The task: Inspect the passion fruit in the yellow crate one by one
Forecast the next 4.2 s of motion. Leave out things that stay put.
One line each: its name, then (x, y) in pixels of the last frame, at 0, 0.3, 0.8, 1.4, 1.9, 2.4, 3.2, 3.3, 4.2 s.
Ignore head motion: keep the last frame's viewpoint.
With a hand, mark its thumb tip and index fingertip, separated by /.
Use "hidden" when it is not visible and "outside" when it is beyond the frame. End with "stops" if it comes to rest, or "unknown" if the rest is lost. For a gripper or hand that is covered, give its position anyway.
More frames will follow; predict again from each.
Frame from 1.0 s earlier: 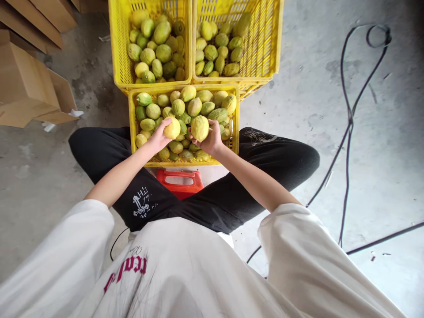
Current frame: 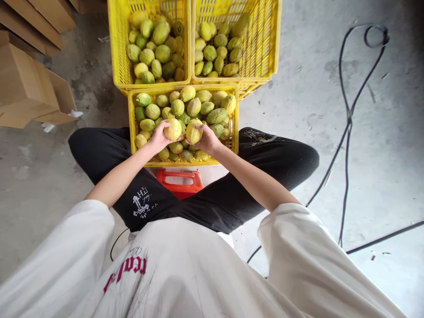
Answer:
yellow-green wrinkled passion fruit: (194, 132) (193, 131) (194, 133) (193, 130) (195, 131) (193, 131) (190, 126) (187, 124) (191, 133)
right hand: (189, 120)/(193, 123) (194, 114)/(188, 118) (192, 118)/(188, 119) (195, 118)/(188, 118) (191, 120)/(193, 122) (195, 117)/(192, 121) (187, 118)/(188, 117) (183, 116)/(185, 114) (192, 125)/(185, 121)

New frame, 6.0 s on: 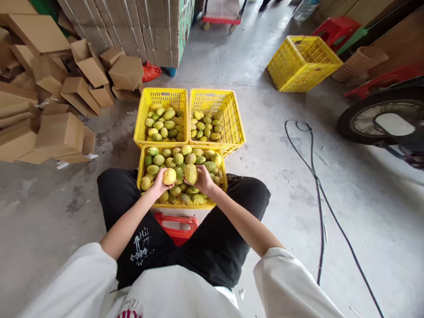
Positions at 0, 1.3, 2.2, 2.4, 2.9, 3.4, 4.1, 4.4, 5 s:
left hand: (168, 166)/(172, 171) (172, 169)/(171, 169) (170, 170)/(169, 167) (172, 170)/(169, 168) (173, 170)/(169, 167) (169, 170)/(170, 167) (173, 172)/(170, 166) (165, 169)/(167, 168) (176, 175)/(170, 166)
right hand: (191, 165)/(187, 164) (185, 168)/(187, 169) (190, 169)/(191, 167) (192, 168)/(192, 166) (193, 169)/(191, 165) (187, 169)/(190, 166) (186, 169)/(186, 167) (183, 175)/(188, 169) (192, 173)/(188, 166)

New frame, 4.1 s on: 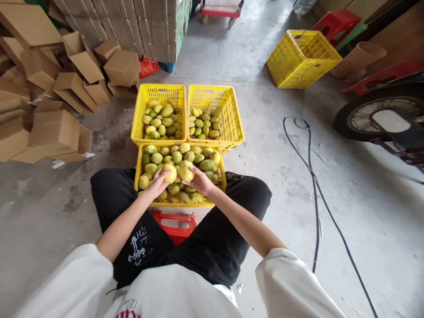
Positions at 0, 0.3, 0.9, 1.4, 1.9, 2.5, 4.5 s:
yellow passion fruit: (169, 173) (168, 174) (172, 173) (170, 175) (175, 175) (171, 174) (170, 184)
left hand: (172, 170)/(168, 165) (164, 168)/(165, 166) (174, 173)/(168, 165) (174, 172)/(169, 168) (175, 169)/(172, 164) (169, 170)/(169, 164) (171, 176)/(170, 176)
right hand: (185, 167)/(184, 165) (182, 173)/(186, 167) (191, 171)/(187, 164) (183, 169)/(184, 168) (182, 168)/(187, 163) (187, 173)/(187, 166) (189, 171)/(191, 171)

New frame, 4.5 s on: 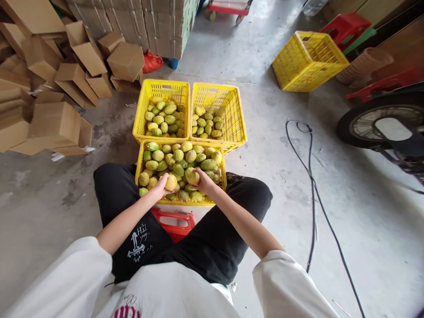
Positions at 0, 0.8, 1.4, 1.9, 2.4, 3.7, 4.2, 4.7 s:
yellow-green wrinkled passion fruit: (192, 177) (194, 173) (194, 171) (191, 180) (182, 129) hidden hidden hidden
left hand: (171, 174)/(170, 174) (174, 167)/(173, 168) (171, 167)/(168, 166) (172, 175)/(164, 175) (171, 174)/(165, 174) (160, 170)/(161, 167) (167, 184)/(170, 183) (165, 191)/(167, 191)
right hand: (190, 169)/(192, 169) (189, 161)/(189, 165) (189, 164)/(191, 163) (187, 174)/(191, 172) (191, 130)/(191, 129) (210, 143)/(211, 142) (201, 169)/(196, 167) (214, 151)/(209, 150)

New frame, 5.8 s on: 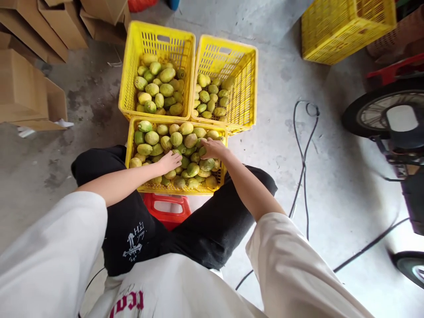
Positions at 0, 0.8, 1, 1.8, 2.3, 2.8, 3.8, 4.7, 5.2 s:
green and yellow passion fruit: hidden hidden (182, 140) (176, 142) (180, 136) (173, 129) (174, 135) (166, 150) (166, 168)
dark green passion fruit: hidden hidden (197, 146) (195, 145) (201, 143) (202, 141) (204, 138) (211, 143) (197, 159)
left hand: (172, 163)/(179, 166) (179, 165)/(184, 150) (184, 149)/(186, 137) (193, 139)/(182, 138) (189, 132)/(183, 130) (171, 113)/(171, 119) (172, 112)/(179, 125) (173, 135)/(168, 138) (174, 159)/(168, 158)
right hand: (202, 158)/(200, 145) (202, 159)/(195, 148) (193, 153)/(189, 144) (186, 143)/(192, 141) (196, 125)/(199, 133) unknown

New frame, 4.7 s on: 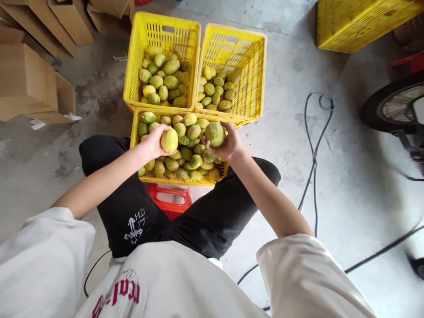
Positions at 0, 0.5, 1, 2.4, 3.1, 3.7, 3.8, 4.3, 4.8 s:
green and yellow passion fruit: (170, 140) (169, 159) (174, 159) (174, 158) (175, 152) stops
dark green passion fruit: (215, 134) (200, 151) (199, 152) (198, 150) (195, 149) (195, 151) (195, 151) (194, 150) hidden
left hand: (176, 125)/(171, 128) (177, 150)/(171, 150) (183, 151)/(177, 150) (186, 151)/(176, 149) (178, 144)/(176, 145) (178, 141)/(177, 145) (174, 139)/(176, 142) (181, 143)/(177, 143) (174, 141)/(177, 142)
right hand: (212, 115)/(210, 127) (197, 140)/(200, 141) (189, 138)/(194, 144) (193, 140)/(192, 140) (188, 141)/(192, 142) stops

